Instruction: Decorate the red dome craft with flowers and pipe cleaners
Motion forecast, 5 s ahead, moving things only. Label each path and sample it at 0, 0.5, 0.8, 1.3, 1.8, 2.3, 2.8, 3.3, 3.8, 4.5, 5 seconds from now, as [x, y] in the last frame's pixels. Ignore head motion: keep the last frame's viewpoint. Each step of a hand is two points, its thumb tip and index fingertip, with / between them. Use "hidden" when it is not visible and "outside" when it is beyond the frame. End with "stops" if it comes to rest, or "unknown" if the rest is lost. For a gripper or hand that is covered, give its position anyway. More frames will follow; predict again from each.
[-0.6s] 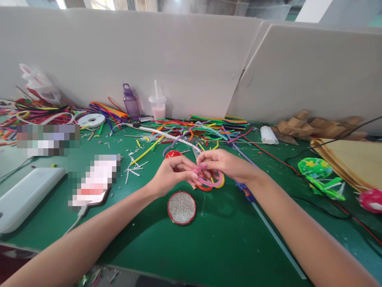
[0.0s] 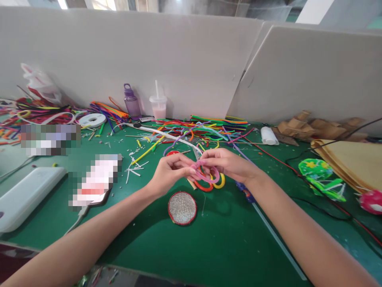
pink pipe cleaner: [207, 178] [205, 175] [197, 153] [196, 149] [194, 150] [193, 149] [203, 185] [199, 176] [193, 159] [189, 155] [187, 155]
left hand: [196, 169]/[194, 168] [195, 174]/[191, 171] [189, 156]/[183, 158] [186, 151]/[187, 158] [185, 152]/[188, 159] [190, 158]/[186, 153] [199, 173]/[200, 170] [198, 171]/[198, 169] [189, 158]/[188, 157] [195, 163]/[188, 156] [194, 166]/[186, 158]
right hand: [200, 162]/[202, 167] [194, 170]/[196, 174] [202, 158]/[197, 157] [196, 161]/[202, 167] [195, 164]/[201, 171] [192, 163]/[197, 171] [200, 164]/[199, 166] [205, 153]/[207, 157] [201, 150]/[201, 143] [197, 163]/[197, 168] [195, 163]/[204, 172]

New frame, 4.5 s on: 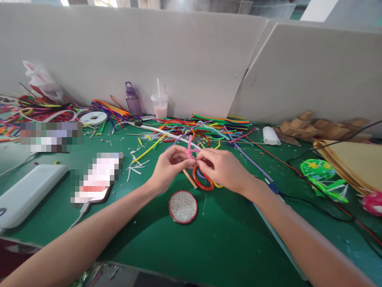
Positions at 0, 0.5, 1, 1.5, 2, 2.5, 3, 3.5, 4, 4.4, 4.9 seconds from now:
pink pipe cleaner: [190, 154] [189, 154] [203, 174] [202, 179] [202, 175] [197, 172] [196, 171] [196, 175] [201, 168] [205, 161] [209, 156]
left hand: [196, 162]/[189, 155] [195, 164]/[187, 157] [203, 178]/[201, 170] [200, 172]/[198, 170] [202, 177]/[199, 173] [201, 174]/[201, 170] [201, 174]/[197, 170] [204, 179]/[197, 173] [202, 171]/[201, 171] [196, 170]/[196, 167] [191, 167]/[190, 164]
right hand: [199, 162]/[198, 166] [196, 162]/[205, 171] [198, 158]/[205, 166] [197, 157]/[207, 166] [203, 151]/[214, 159] [200, 154]/[207, 160] [198, 171]/[196, 176] [199, 172]/[194, 179] [202, 166]/[198, 159] [207, 160]/[204, 152] [212, 154]/[210, 145]

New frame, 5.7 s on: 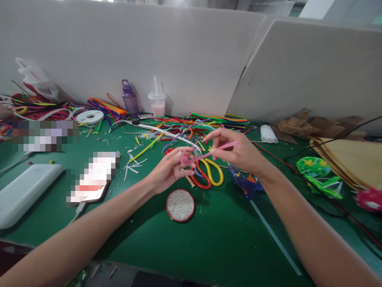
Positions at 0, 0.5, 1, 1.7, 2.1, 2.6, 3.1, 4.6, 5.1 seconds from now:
pink pipe cleaner: [207, 155] [209, 158] [214, 159] [208, 163] [211, 160] [212, 159] [213, 162] [211, 159] [215, 161]
left hand: [185, 153]/[193, 150] [190, 156]/[194, 159] [190, 160]/[191, 155] [187, 165]/[184, 168] [187, 160]/[185, 166] [189, 161]/[188, 165] [194, 176]/[189, 153] [184, 162]/[187, 152] [194, 171]/[200, 163]
right hand: [213, 152]/[205, 143] [212, 149]/[206, 145] [212, 157]/[206, 160] [205, 164]/[199, 167] [208, 162]/[202, 164] [215, 157]/[207, 160] [215, 157]/[209, 162] [218, 156]/[211, 162] [203, 168]/[200, 163]

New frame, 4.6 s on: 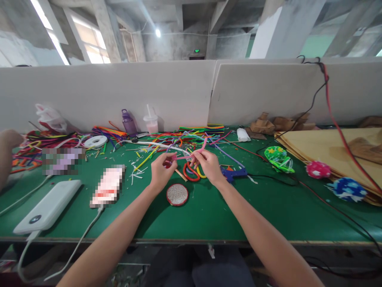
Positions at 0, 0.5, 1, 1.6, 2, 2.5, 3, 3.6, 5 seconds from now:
pink pipe cleaner: [192, 155] [194, 156] [199, 158] [200, 159] [201, 160] [203, 158] [196, 165] [197, 163] [199, 163]
left hand: [175, 161]/[177, 154] [182, 165]/[185, 159] [187, 169]/[187, 160] [186, 167]/[186, 162] [184, 166]/[186, 161] [185, 165]/[184, 162] [187, 166]/[185, 166] [185, 167]/[182, 170] [183, 169]/[184, 167]
right hand: [194, 152]/[192, 157] [186, 161]/[185, 159] [185, 164]/[187, 168] [186, 164]/[191, 169] [185, 164]/[190, 170] [186, 164]/[192, 169] [187, 166]/[193, 173] [185, 168]/[194, 175] [188, 167]/[194, 172]

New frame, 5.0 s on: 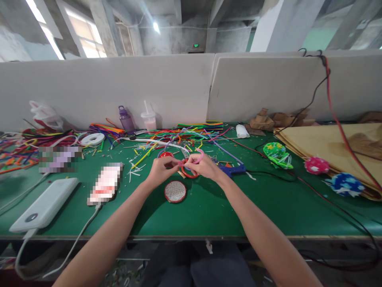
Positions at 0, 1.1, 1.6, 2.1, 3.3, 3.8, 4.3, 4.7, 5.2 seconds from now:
pink pipe cleaner: [196, 159] [194, 163] [204, 163] [203, 166] [197, 163] [201, 160] [202, 157] [200, 161] [201, 154]
left hand: [180, 166]/[181, 164] [181, 169]/[179, 171] [183, 165]/[180, 161] [184, 166]/[181, 167] [180, 166]/[182, 163] [181, 166]/[181, 165] [181, 166]/[180, 167] [181, 163]/[178, 172] [179, 169]/[182, 166]

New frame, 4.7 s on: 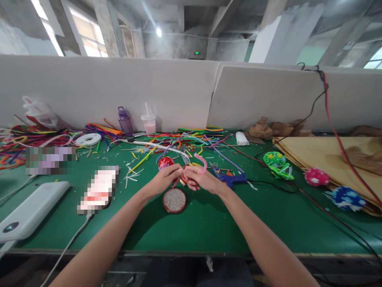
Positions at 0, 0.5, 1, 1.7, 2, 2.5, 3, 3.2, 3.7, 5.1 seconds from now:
pink pipe cleaner: [204, 168] [205, 162] [203, 163] [196, 172] [208, 160] [205, 163] stops
left hand: [183, 170]/[179, 179] [181, 176]/[184, 173] [180, 175]/[181, 177] [184, 172]/[180, 179] [184, 174]/[185, 168] [183, 170]/[183, 173] [185, 174]/[186, 168] stops

